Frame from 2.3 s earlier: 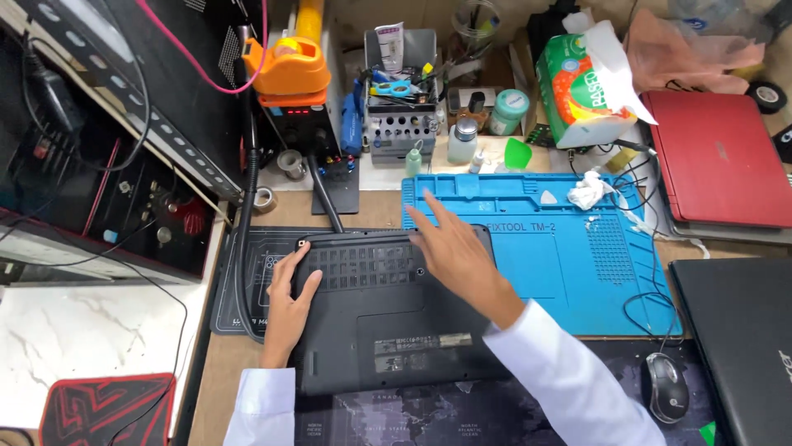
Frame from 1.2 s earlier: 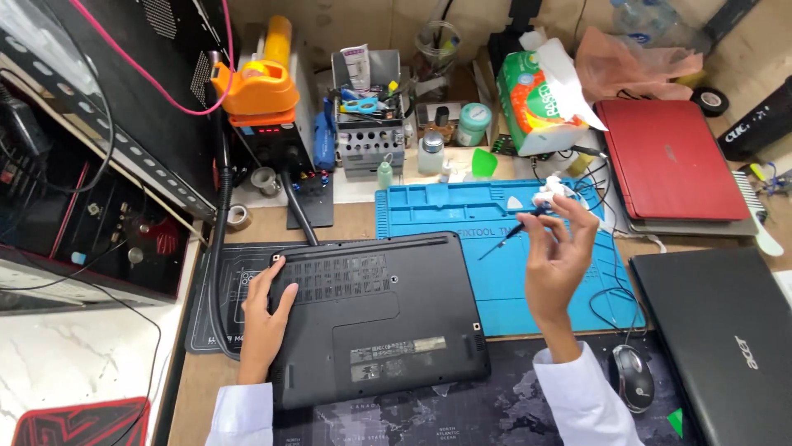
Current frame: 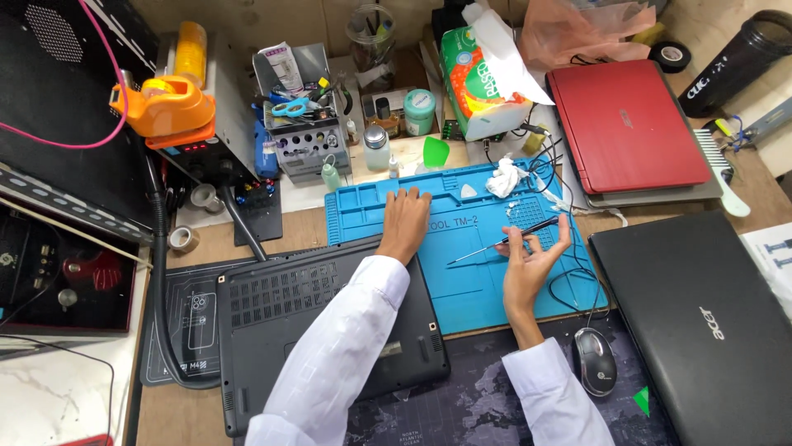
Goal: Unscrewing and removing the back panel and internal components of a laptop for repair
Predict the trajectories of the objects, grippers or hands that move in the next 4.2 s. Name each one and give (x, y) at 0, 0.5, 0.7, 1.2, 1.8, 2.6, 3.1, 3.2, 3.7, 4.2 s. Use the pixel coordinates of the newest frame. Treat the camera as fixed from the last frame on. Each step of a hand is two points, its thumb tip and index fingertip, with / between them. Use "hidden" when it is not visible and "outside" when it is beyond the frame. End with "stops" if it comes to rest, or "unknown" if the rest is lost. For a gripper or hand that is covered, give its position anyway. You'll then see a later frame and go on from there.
black precision screwdriver: (510, 240) (508, 239) (510, 241) (449, 254) (421, 264) (343, 276) (328, 278) stops
tiny screw: hidden hidden hidden (373, 278) (360, 286) (317, 297) hidden hidden hidden hidden
left hand: (423, 207)/(427, 200) (426, 204)/(425, 204) (416, 216)/(418, 227) (367, 280)/(373, 282) (353, 286)/(359, 291) (347, 324)/(325, 296) (348, 323)/(326, 295) stops
right hand: (516, 228)/(566, 214) (520, 229)/(569, 218) (532, 233)/(568, 221) (479, 248)/(518, 230) (446, 259)/(483, 239) (360, 274)/(367, 256) (331, 282)/(335, 265) (323, 279)/(322, 263) (319, 275)/(327, 258) (330, 264)/(331, 254)

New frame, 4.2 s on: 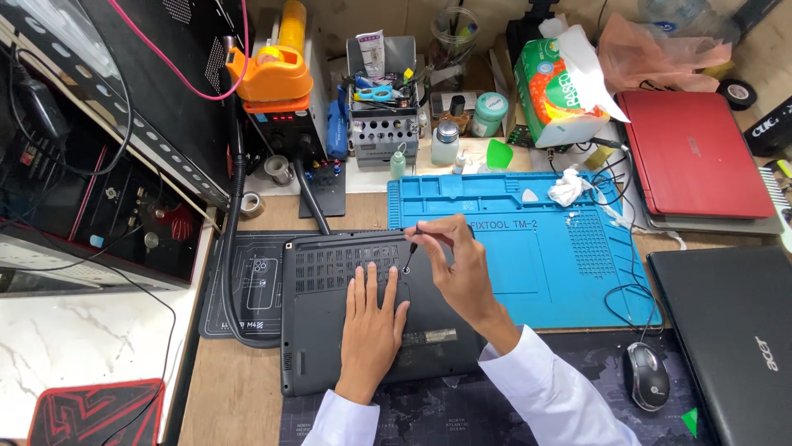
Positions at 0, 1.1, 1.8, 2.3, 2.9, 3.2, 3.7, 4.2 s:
black precision screwdriver: (413, 247) (414, 247) (499, 235) (556, 264) stops
left hand: (408, 304)/(395, 268) (409, 304)/(395, 269) (411, 304)/(397, 271) (501, 237)/(499, 224) (510, 213)/(513, 211) (513, 212)/(511, 213) (487, 219)/(487, 219) (422, 290)/(432, 287)
right hand: (420, 238)/(423, 229) (418, 236)/(423, 228) (516, 220)/(552, 199) (562, 235)/(572, 215) (564, 234)/(571, 215) (565, 234)/(572, 216) (572, 235)/(578, 216) (570, 240)/(568, 230)

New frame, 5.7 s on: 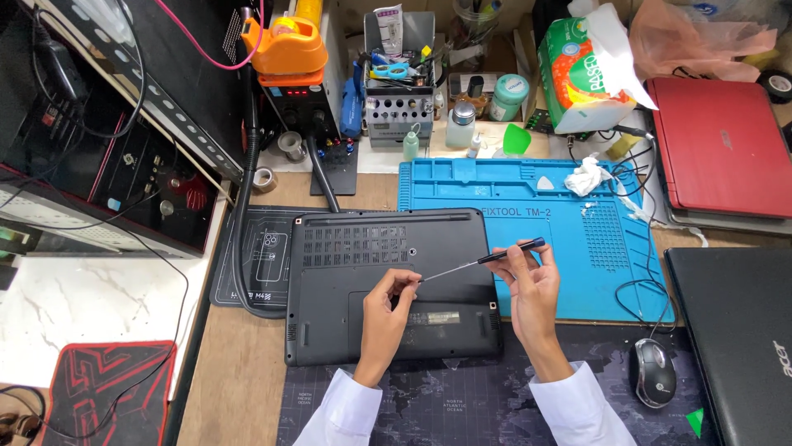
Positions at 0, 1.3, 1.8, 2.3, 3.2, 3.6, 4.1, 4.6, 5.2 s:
black precision screwdriver: (485, 259) (353, 253) (345, 256) (350, 241) (346, 248) (345, 251) (345, 250) (345, 246) (412, 220)
tiny screw: (421, 281) (341, 272) hidden hidden hidden hidden hidden hidden hidden
right hand: (514, 250)/(519, 248) (358, 254)/(346, 234) (348, 253)/(349, 236) (351, 242)/(357, 227) (339, 247)/(345, 235) (341, 246)/(347, 234) (337, 247)/(337, 239) (334, 247)/(336, 236) (407, 228)/(428, 205)

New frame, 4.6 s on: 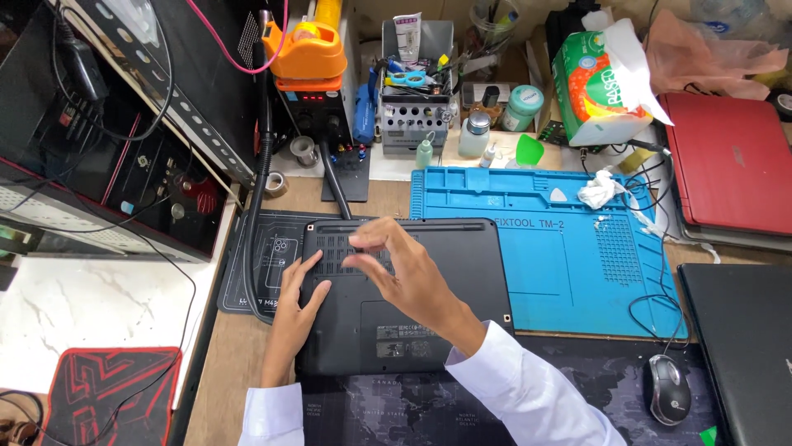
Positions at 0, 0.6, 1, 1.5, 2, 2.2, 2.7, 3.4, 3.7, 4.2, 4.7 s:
black precision screwdriver: (365, 255) (431, 230) (568, 242) (580, 244) (585, 243) (585, 244) (583, 245) (569, 250) (563, 255) (524, 256) (522, 252)
left hand: (325, 284)/(321, 253) (325, 283)/(322, 253) (391, 265)/(391, 240) (529, 215)/(529, 208) (540, 209)/(537, 212) (542, 211)/(537, 212) (539, 207)/(535, 208) (461, 261)/(462, 260) (462, 267)/(465, 267) stops
right hand: (353, 256)/(356, 245) (426, 238)/(449, 216) (589, 237)/(634, 238) (593, 240)/(635, 241) (593, 240)/(635, 238) (593, 241)/(635, 239) (595, 242)/(636, 240) (592, 246)/(633, 243) (589, 250)/(624, 246) (551, 250)/(578, 247) (548, 248)/(576, 245)

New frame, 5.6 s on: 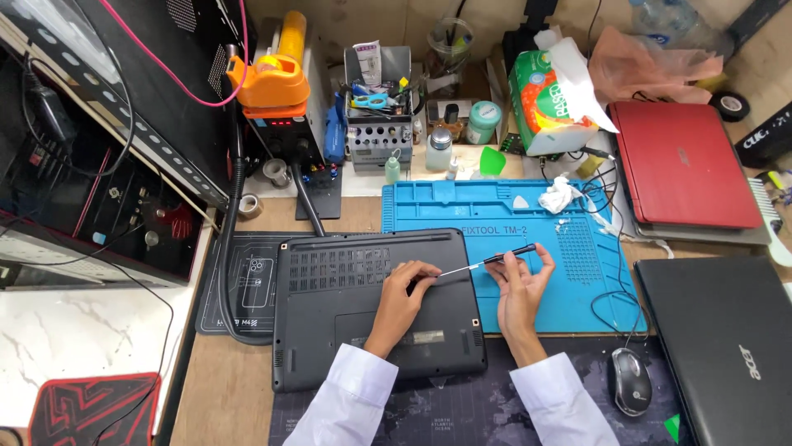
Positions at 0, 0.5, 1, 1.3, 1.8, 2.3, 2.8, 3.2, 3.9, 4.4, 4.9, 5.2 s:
black precision screwdriver: (488, 260) (488, 265) (490, 255) (489, 267) (491, 263) (342, 260) (263, 279) (252, 267) (250, 280) stops
left hand: (433, 278)/(441, 278) (433, 278)/(441, 277) (437, 274)/(444, 271) (425, 286)/(418, 258) (278, 279)/(283, 258) (273, 290)/(267, 259) (275, 295)/(269, 260) (282, 300)/(274, 260) (285, 297)/(276, 264) (287, 298)/(278, 268) stops
right hand: (510, 256)/(539, 247) (512, 259)/(537, 251) (513, 256)/(540, 251) (515, 256)/(542, 251) (514, 255)/(536, 253) (351, 254)/(362, 234) (272, 278)/(266, 257) (256, 273)/(254, 254) (252, 276)/(251, 262) (248, 272)/(244, 262) stops

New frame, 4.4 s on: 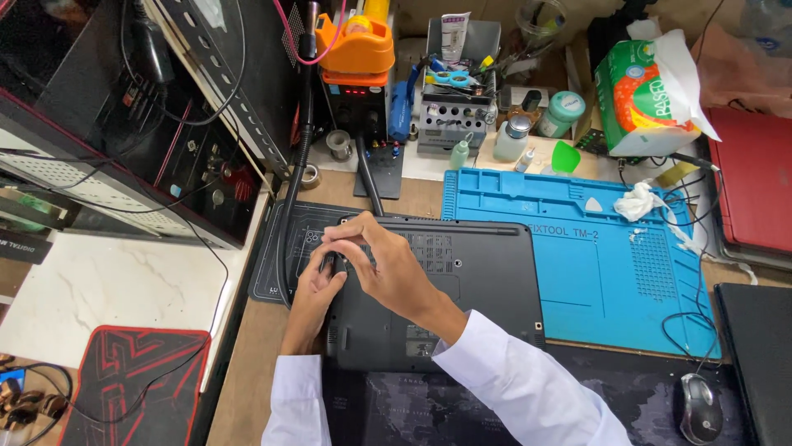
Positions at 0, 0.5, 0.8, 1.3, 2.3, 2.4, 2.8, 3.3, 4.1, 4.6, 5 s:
black precision screwdriver: (333, 249) (331, 249) (331, 253) (341, 252) (500, 248) (492, 249) (479, 242) (634, 231) (605, 293) (610, 310) (625, 322)
tiny screw: hidden hidden hidden hidden hidden hidden hidden hidden (520, 293) (524, 308) (567, 324)
left hand: (347, 273)/(340, 242) (349, 274)/(343, 245) (350, 275)/(343, 243) (346, 274)/(343, 240) (350, 262)/(352, 241) (349, 262)/(352, 241) (351, 260)/(353, 239) (352, 262)/(352, 239) (501, 315)/(498, 281) (519, 307)/(521, 308) (535, 336)/(530, 302)
right hand: (333, 244)/(330, 233) (332, 245)/(331, 237) (332, 246)/(327, 237) (350, 251)/(353, 226) (506, 250)/(501, 236) (495, 251)/(486, 237) (475, 240)/(489, 237) (658, 232)/(667, 232) (635, 291)/(643, 284) (643, 313)/(650, 306) (634, 326)/(676, 307)

